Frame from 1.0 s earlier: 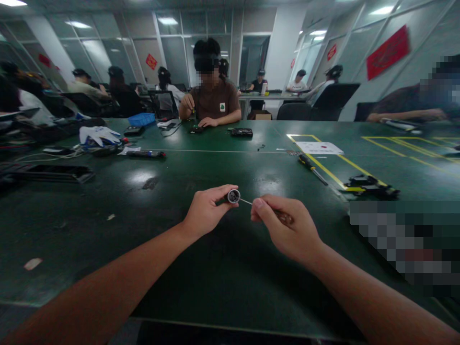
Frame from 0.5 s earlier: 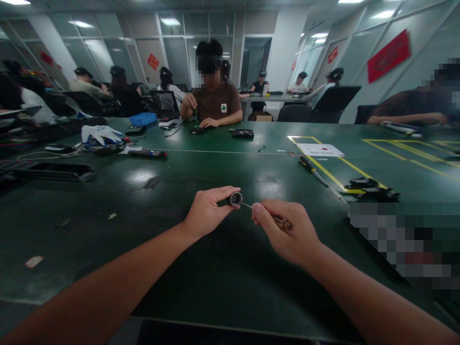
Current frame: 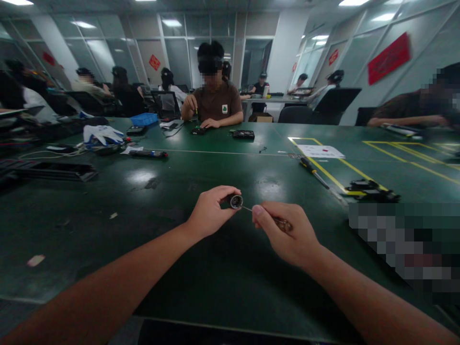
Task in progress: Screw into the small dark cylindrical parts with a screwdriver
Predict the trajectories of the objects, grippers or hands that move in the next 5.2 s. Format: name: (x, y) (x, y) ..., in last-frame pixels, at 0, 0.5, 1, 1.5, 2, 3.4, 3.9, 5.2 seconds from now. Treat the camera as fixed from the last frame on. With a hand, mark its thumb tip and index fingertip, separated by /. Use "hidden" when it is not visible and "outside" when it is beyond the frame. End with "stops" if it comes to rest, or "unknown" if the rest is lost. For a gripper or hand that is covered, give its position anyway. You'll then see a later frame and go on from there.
small screwdriver with clear amber handle: (267, 218) (259, 217) (260, 218) (260, 219) (254, 229) (257, 220) (251, 226) (254, 221)
left hand: (241, 206)/(243, 194) (244, 208)/(238, 206) (246, 213)/(238, 213) (244, 215)/(237, 214) (242, 210)/(236, 212) (240, 212)/(237, 213) stops
right hand: (253, 207)/(261, 230) (247, 212)/(252, 230) (247, 210)/(252, 231) (247, 210)/(253, 232) (240, 223)/(254, 241) (245, 212)/(251, 232) (238, 219)/(251, 238) (242, 213)/(250, 235)

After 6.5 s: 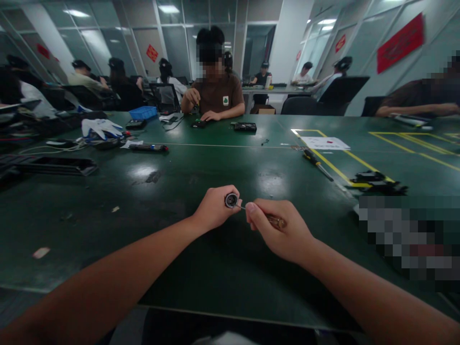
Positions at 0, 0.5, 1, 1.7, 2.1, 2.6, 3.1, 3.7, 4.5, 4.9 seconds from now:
small screwdriver with clear amber handle: (262, 215) (262, 216) (254, 225) (258, 224) (258, 225) (258, 223) (258, 224) (260, 215) (261, 218) (262, 219)
right hand: (246, 207)/(252, 228) (247, 210)/(253, 228) (238, 226)/(248, 237) (243, 220)/(255, 236) (242, 221)/(253, 237) (244, 218)/(258, 235) (244, 218)/(257, 235) (245, 210)/(255, 228) (246, 212)/(253, 231) (246, 212)/(253, 233)

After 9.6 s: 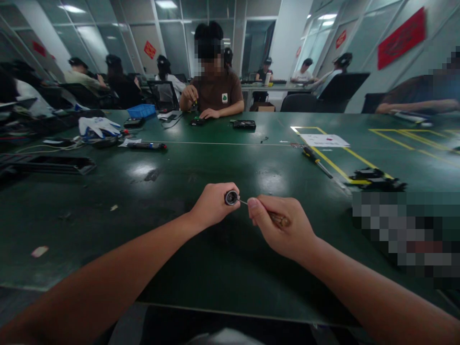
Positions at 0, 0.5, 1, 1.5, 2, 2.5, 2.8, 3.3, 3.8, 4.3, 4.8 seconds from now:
right hand: (250, 203)/(257, 226) (250, 202)/(258, 225) (250, 205)/(257, 226) (248, 207)/(254, 227) (245, 212)/(254, 231) (250, 206)/(258, 228) (251, 205)/(258, 226) (250, 207)/(256, 227) (249, 207)/(252, 224) (246, 208)/(252, 226) (246, 206)/(245, 206)

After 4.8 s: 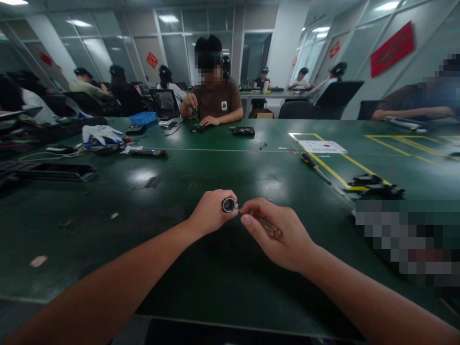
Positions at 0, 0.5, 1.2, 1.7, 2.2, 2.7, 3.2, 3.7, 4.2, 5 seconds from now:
small screwdriver with clear amber handle: (259, 220) (252, 211) (257, 203) (255, 207) (254, 208) (251, 213) (251, 213) (253, 209) stops
right hand: (243, 217)/(242, 217) (243, 217)/(240, 209) (258, 207)/(252, 198) (253, 212)/(247, 206) (254, 214)/(247, 208) (250, 218)/(241, 212) (250, 219)/(242, 212) (252, 213)/(245, 206) stops

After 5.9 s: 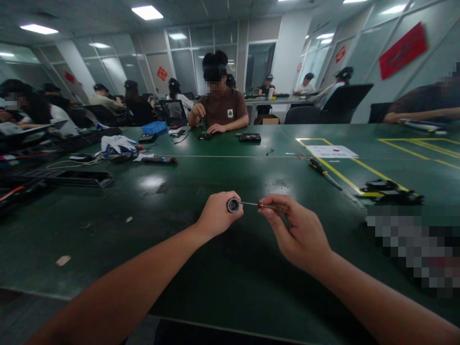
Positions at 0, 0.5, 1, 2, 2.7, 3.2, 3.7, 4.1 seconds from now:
right hand: (267, 210)/(261, 203) (264, 213)/(258, 206) (265, 214)/(260, 208) (263, 218)/(256, 214) (262, 217)/(255, 212) (262, 217)/(254, 212) (261, 218)/(255, 213) (264, 218)/(258, 213)

